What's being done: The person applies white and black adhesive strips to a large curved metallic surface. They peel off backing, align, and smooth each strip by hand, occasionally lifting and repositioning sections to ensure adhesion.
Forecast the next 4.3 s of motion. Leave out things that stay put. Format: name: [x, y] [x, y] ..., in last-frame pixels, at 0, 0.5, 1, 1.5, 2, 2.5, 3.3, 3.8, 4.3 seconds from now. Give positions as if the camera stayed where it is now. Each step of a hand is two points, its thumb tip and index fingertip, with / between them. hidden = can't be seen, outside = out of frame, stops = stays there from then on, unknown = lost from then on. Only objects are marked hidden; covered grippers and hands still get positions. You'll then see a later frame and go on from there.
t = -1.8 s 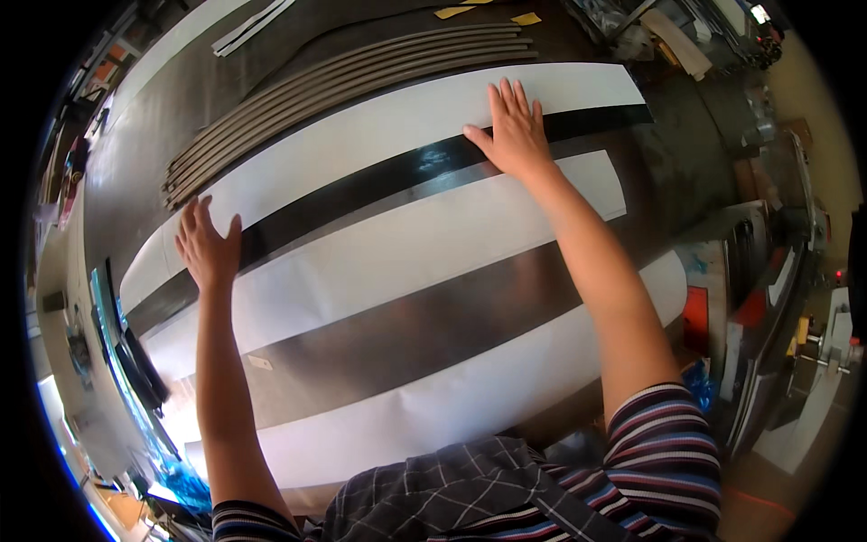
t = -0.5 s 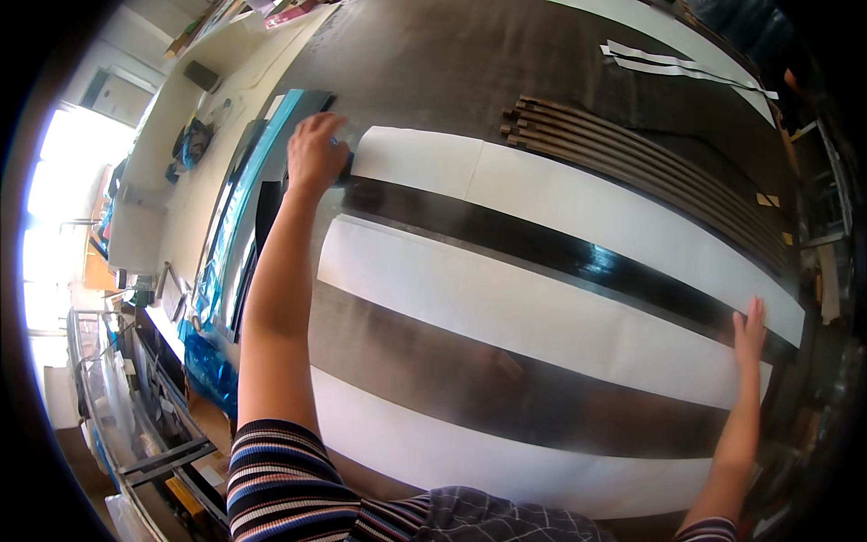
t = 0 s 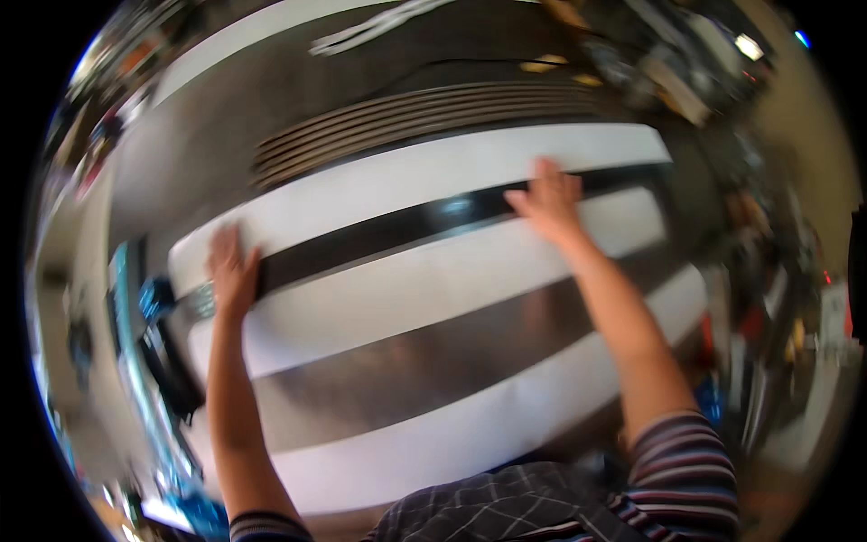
white backing paper: [494, 420] [494, 420] [494, 420] [567, 353] [578, 342] [580, 344] [581, 344] [553, 368] [442, 400]
left hand: [253, 245]/[233, 219] [210, 249]/[179, 245] [247, 288]/[218, 269] [610, 375]/[619, 333] [660, 346]/[666, 313] [659, 350]/[662, 317] [654, 336]/[663, 319] [646, 324]/[660, 311] [469, 438]/[454, 445]
right hand: [522, 196]/[547, 164] [544, 168]/[578, 151] [610, 257]/[626, 237] [677, 273]/[677, 263] [668, 272]/[666, 260] [670, 290]/[673, 277] [672, 277]/[673, 268] [670, 315]/[668, 314] [657, 299]/[667, 297]

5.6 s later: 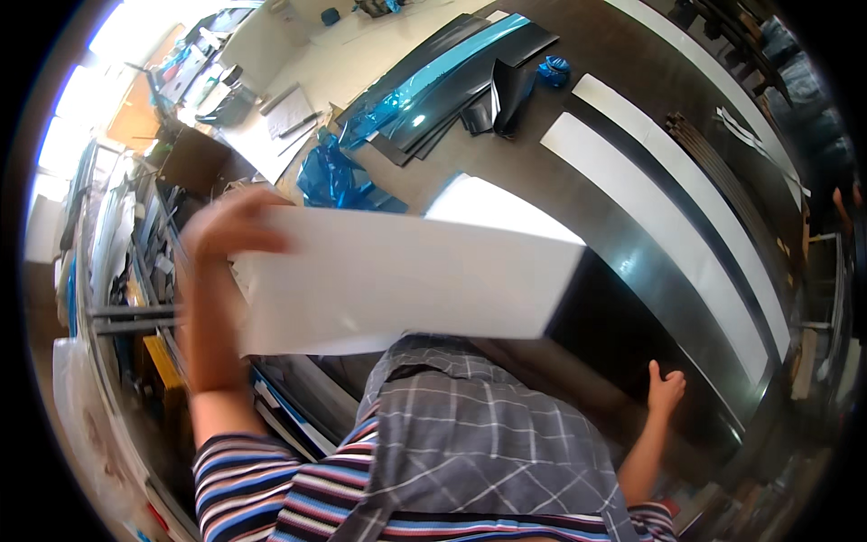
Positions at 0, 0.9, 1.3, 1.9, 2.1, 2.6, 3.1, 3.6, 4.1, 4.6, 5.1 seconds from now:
white backing paper: [406, 278] [227, 281] hidden hidden hidden hidden hidden hidden hidden hidden hidden
narrow black strip with white back: [671, 230] [671, 230] [671, 230] [671, 230] [656, 253] [649, 260] [637, 288] [626, 274] [657, 252] [645, 277] [662, 303]
blue protective film: hidden hidden hidden hidden hidden hidden [694, 307] [656, 277] [682, 256] [668, 283] [698, 326]
small razor blade: [596, 224] [596, 224] [596, 224] [596, 224] [596, 224] [596, 224] hidden hidden hidden hidden [722, 395]
left hand: [288, 259]/[292, 227] [232, 206]/[209, 203] [512, 200]/[521, 166] [621, 217]/[632, 183] [619, 217]/[635, 181] [620, 220]/[647, 183] [610, 204]/[647, 178] [568, 193]/[579, 196] [634, 169]/[641, 172] [554, 203]/[578, 194] [678, 326]/[697, 314]
right hand: [652, 365]/[668, 378] [586, 352]/[609, 350] [586, 382]/[604, 377] [706, 360]/[717, 353] [715, 334]/[730, 317] [723, 321]/[735, 306] [728, 365]/[731, 362] [710, 374]/[717, 366] [613, 255]/[625, 241] [614, 266]/[615, 265] [723, 404]/[725, 403]

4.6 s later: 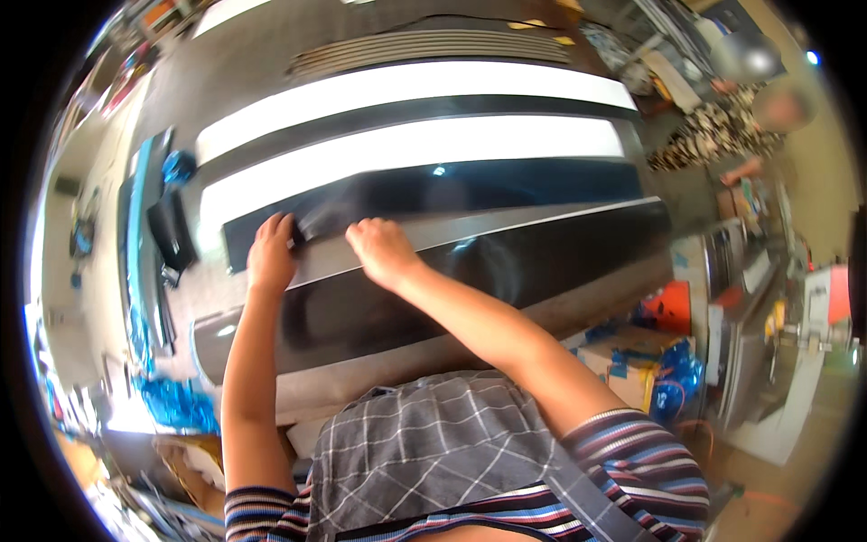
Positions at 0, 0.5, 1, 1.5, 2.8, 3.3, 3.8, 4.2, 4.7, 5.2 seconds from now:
narrow black strip with white back: [433, 188] [490, 189] [502, 193] [507, 196] [519, 193] [517, 192] [516, 189] [489, 195] [483, 194] [470, 198]
blue protective film: [433, 188] [502, 188] [513, 191] [516, 194] [521, 192] [518, 192] [515, 189] [372, 219] [442, 210] [442, 208]
small razor blade: hidden [617, 200] [641, 173] [629, 162] [630, 168] [627, 166] [625, 163] [625, 163] [616, 163] [617, 163]
left hand: [279, 246]/[288, 217] [479, 212]/[486, 182] [622, 208]/[622, 183] [624, 207]/[622, 186] [623, 204]/[621, 187] [620, 203]/[619, 188] [609, 196]/[614, 184] [312, 223]/[304, 209] [447, 220]/[459, 194] unknown
right hand: [363, 239]/[363, 237] [617, 209]/[618, 206] [634, 170]/[635, 170] [628, 165]/[627, 163] [632, 178]/[629, 174] [628, 187]/[625, 181] [625, 182]/[622, 169] [615, 180]/[614, 175] [619, 167]/[619, 163] [618, 169]/[620, 161]

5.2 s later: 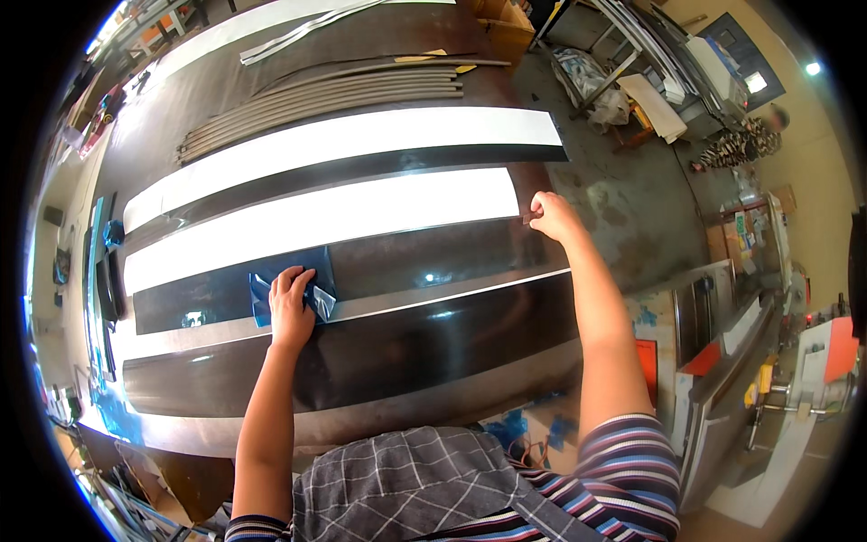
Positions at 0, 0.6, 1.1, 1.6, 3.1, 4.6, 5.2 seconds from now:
narrow black strip with white back: [339, 270] [338, 268] [338, 265] [318, 250] [319, 249] [319, 249] [357, 263]
blue protective film: [292, 288] [292, 286] [289, 287] [123, 345] [111, 415] [106, 395] [106, 395]
small razor blade: [527, 217] [527, 214] hidden hidden hidden hidden [542, 201]
right hand: [533, 223]/[538, 212] [533, 218]/[533, 208] [390, 269]/[395, 253] [390, 268]/[414, 240] [299, 326]/[300, 303] [402, 354]/[410, 338] [522, 238]/[525, 217]

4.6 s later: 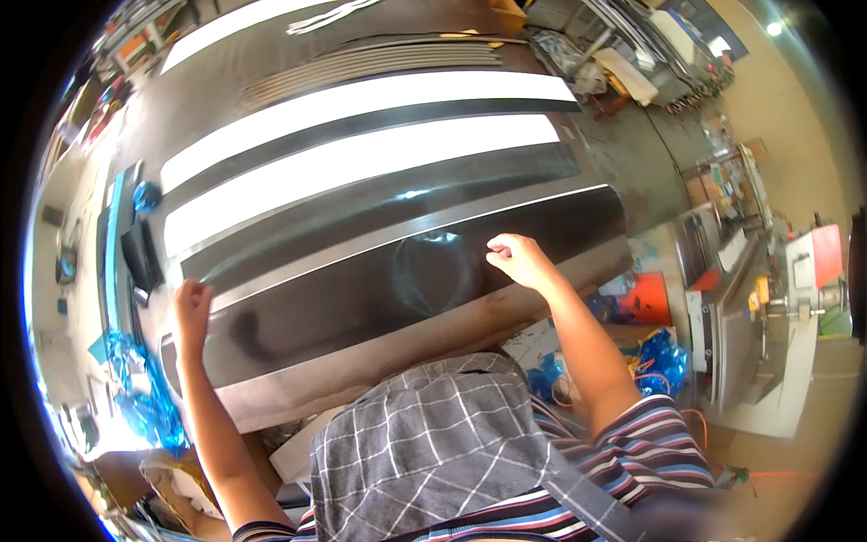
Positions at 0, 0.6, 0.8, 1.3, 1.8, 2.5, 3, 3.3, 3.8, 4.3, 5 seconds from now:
narrow black strip with white back: [379, 210] [406, 215] [405, 220] [408, 229] [444, 248] [449, 273] [461, 316] [449, 323] [436, 333] [438, 339] [431, 351]
left hand: [208, 291]/[202, 288] [306, 246]/[297, 210] [312, 250]/[304, 213] [298, 245]/[290, 225] [295, 301]/[279, 308] [268, 321]/[270, 308] [257, 371]/[257, 358] [242, 385]/[245, 375] [239, 391]/[242, 382] [255, 389]/[260, 377] [241, 397]/[247, 387]
right hand: [492, 257]/[494, 245] [558, 172]/[557, 157] [560, 165]/[555, 147] [569, 169]/[561, 161] [610, 211]/[608, 202] [607, 225]/[606, 229] [613, 243]/[612, 248] [605, 242]/[604, 249] [596, 249]/[596, 257] [596, 253]/[595, 259] [590, 256]/[589, 263]

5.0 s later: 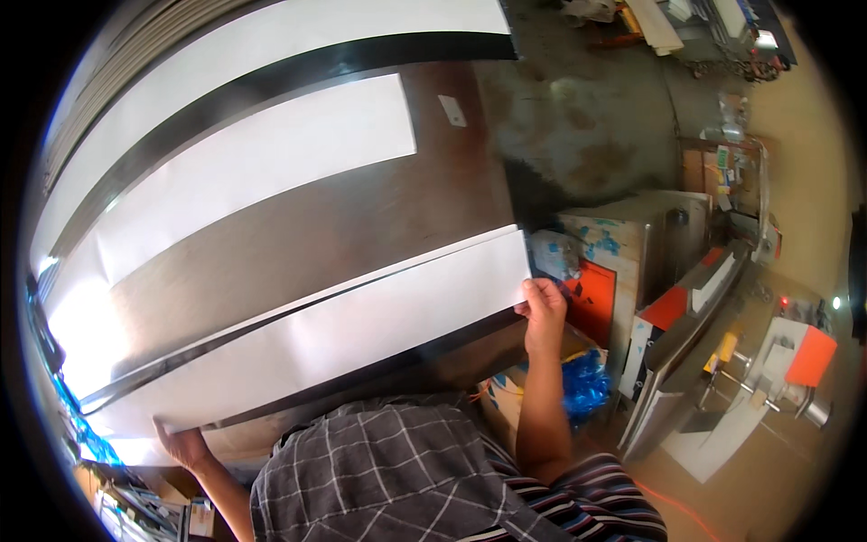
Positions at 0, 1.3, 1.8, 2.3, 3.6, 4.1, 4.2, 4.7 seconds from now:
narrow black strip with white back: [332, 335] [239, 351] [233, 353] [232, 352] [310, 317] [251, 331] [251, 327] [203, 353]
left hand: [159, 414]/[162, 399] [121, 401]/[124, 407] [122, 401]/[125, 409] [123, 396]/[126, 401] [240, 354]/[217, 322] [316, 334]/[271, 296] [262, 330]/[210, 303] [107, 390]/[101, 392]
right hand: [529, 282]/[525, 288] [556, 262]/[554, 271] [554, 260]/[554, 270] [554, 260]/[553, 271] [423, 281]/[468, 235] [478, 251]/[523, 219] [480, 249]/[524, 220] [326, 291]/[353, 247]

